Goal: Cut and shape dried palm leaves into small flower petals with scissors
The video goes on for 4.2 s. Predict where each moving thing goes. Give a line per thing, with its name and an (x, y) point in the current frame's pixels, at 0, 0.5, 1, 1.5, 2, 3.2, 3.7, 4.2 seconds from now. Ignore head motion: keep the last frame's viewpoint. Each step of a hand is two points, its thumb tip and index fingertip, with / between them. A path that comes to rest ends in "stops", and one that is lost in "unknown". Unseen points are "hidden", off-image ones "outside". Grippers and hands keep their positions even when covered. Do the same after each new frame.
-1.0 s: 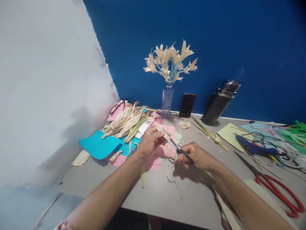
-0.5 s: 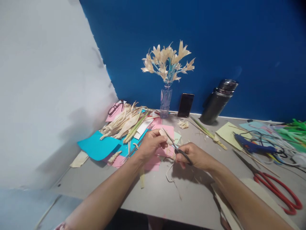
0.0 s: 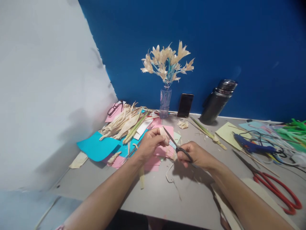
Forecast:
small black-handled scissors: (177, 147) (179, 150) (181, 142) (191, 135) (172, 146) stops
small dried palm leaf petal piece: (164, 134) (167, 140) (167, 139) (176, 146) (165, 131) stops
left hand: (166, 138)/(166, 140) (165, 146)/(164, 146) (169, 142)/(165, 142) (178, 148)/(174, 149) (169, 135)/(165, 137) stops
right hand: (175, 156)/(183, 164) (180, 160)/(184, 167) (178, 151)/(180, 156) (179, 143)/(182, 141) (168, 152)/(170, 163) (167, 153)/(172, 164) (166, 153)/(174, 164) (167, 153)/(176, 165)

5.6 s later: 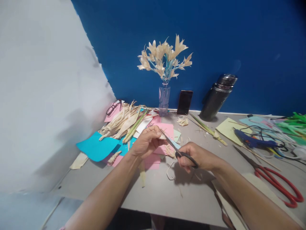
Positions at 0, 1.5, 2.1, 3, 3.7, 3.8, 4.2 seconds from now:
small black-handled scissors: (177, 151) (177, 146) (176, 151) (177, 151) (176, 145) (178, 142) (175, 142)
small dried palm leaf petal piece: (158, 131) (163, 131) (160, 132) (158, 130) (161, 130) (162, 130) (164, 130)
left hand: (163, 135)/(159, 136) (164, 132)/(159, 135) (162, 131)/(157, 133) (162, 130)/(157, 132) (162, 129)/(157, 131) (162, 129)/(158, 130) (165, 131)/(160, 133)
right hand: (177, 162)/(185, 169) (175, 156)/(186, 165) (176, 161)/(180, 168) (176, 162)/(186, 168) (175, 154)/(183, 163) (175, 147)/(178, 159) (175, 146)/(173, 158)

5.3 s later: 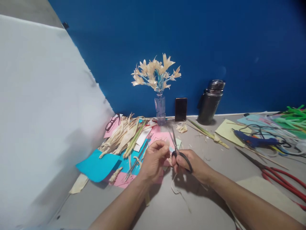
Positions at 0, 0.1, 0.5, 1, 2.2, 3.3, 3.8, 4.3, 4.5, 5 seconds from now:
small black-handled scissors: (176, 150) (174, 152) (172, 155) (172, 155) (172, 155) (189, 142) (189, 140) stops
small dried palm leaf petal piece: (168, 146) (167, 144) (166, 142) (165, 142) (164, 140) (179, 153) (175, 149) (171, 151) (171, 150) (180, 156)
left hand: (170, 147)/(166, 148) (169, 146)/(164, 147) (170, 146)/(164, 148) (170, 145)/(165, 146) (167, 145)/(164, 146) (182, 159)/(174, 161) (179, 155)/(174, 155) (176, 154)/(171, 155) (177, 153)/(172, 154) (180, 158)/(176, 160)
right hand: (174, 158)/(175, 167) (173, 159)/(174, 169) (172, 163)/(175, 174) (171, 165)/(176, 174) (169, 162)/(179, 175) (180, 150)/(183, 149) (179, 150)/(180, 148) (177, 153)/(179, 150) (177, 155)/(179, 148) (180, 149)/(182, 149)

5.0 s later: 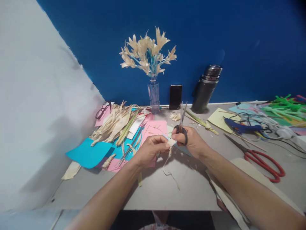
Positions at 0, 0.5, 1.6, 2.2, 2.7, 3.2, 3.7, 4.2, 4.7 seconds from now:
small black-handled scissors: (181, 127) (163, 142) (165, 140) (168, 147) (169, 146) (169, 145) (179, 130) (170, 136) (165, 143)
small dried palm leaf petal piece: (171, 142) (156, 128) (157, 130) (149, 130) (150, 129) (150, 129) (164, 141) (161, 134) (156, 131)
left hand: (171, 144)/(167, 146) (160, 132)/(157, 137) (158, 134)/(155, 135) (153, 137)/(151, 137) (153, 133)/(152, 134) (153, 131)/(149, 133) (163, 135)/(161, 140) (165, 136)/(160, 140) (160, 134)/(156, 138)
right hand: (172, 136)/(173, 135) (159, 147)/(162, 158) (162, 146)/(166, 158) (167, 158)/(177, 166) (167, 157)/(178, 163) (166, 154)/(178, 162) (166, 143)/(170, 138) (163, 147)/(167, 148) (162, 152)/(170, 161)

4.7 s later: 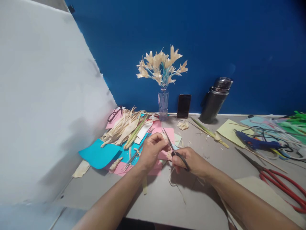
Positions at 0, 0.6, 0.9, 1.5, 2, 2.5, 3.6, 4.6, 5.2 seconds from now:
small black-handled scissors: (173, 151) (174, 149) (187, 139) (187, 139) (189, 139) (187, 139) (175, 148) (171, 152) (188, 139)
small dried palm leaf petal piece: (165, 137) (166, 138) (172, 143) (173, 145) (173, 146) (174, 146) (165, 137) (161, 136) (173, 144)
left hand: (169, 141)/(165, 144) (170, 142)/(166, 145) (176, 146)/(170, 149) (176, 148)/(172, 149) (175, 147)/(171, 149) (175, 147)/(172, 149) (168, 140)/(164, 143) (163, 137)/(160, 140) (176, 145)/(172, 148)
right hand: (170, 160)/(177, 170) (170, 158)/(176, 165) (174, 151)/(178, 145) (174, 151)/(178, 146) (177, 150)/(178, 146) (178, 152)/(179, 146) (170, 154)/(173, 162) (166, 160)/(177, 171) (174, 147)/(178, 145)

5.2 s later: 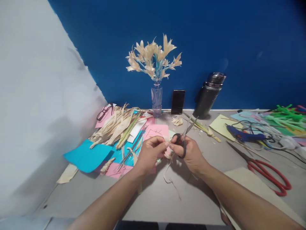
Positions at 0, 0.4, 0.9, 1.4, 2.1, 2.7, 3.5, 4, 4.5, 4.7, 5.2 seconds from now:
small black-handled scissors: (183, 136) (181, 137) (179, 136) (183, 133) (206, 116) (188, 126) (183, 131) (185, 135) (181, 133) (182, 131) (182, 136)
small dried palm leaf petal piece: (167, 142) (168, 143) (168, 140) (161, 137) (180, 117) hidden hidden hidden hidden hidden hidden
left hand: (171, 143)/(166, 147) (172, 144)/(168, 148) (170, 141)/(166, 146) (162, 135)/(161, 139) (179, 122)/(178, 119) (190, 123)/(190, 121) (189, 143)/(192, 127) (174, 163)/(171, 161) (147, 137)/(151, 136) (154, 139)/(155, 141) (132, 161)/(141, 161)
right hand: (169, 146)/(173, 142) (168, 148)/(172, 144) (167, 149)/(172, 144) (173, 145)/(175, 142) (198, 115)/(197, 123) (186, 133)/(186, 140) (183, 138)/(185, 141) (191, 139)/(192, 141) (185, 137)/(187, 138) (185, 135)/(185, 132) (186, 138)/(186, 133)

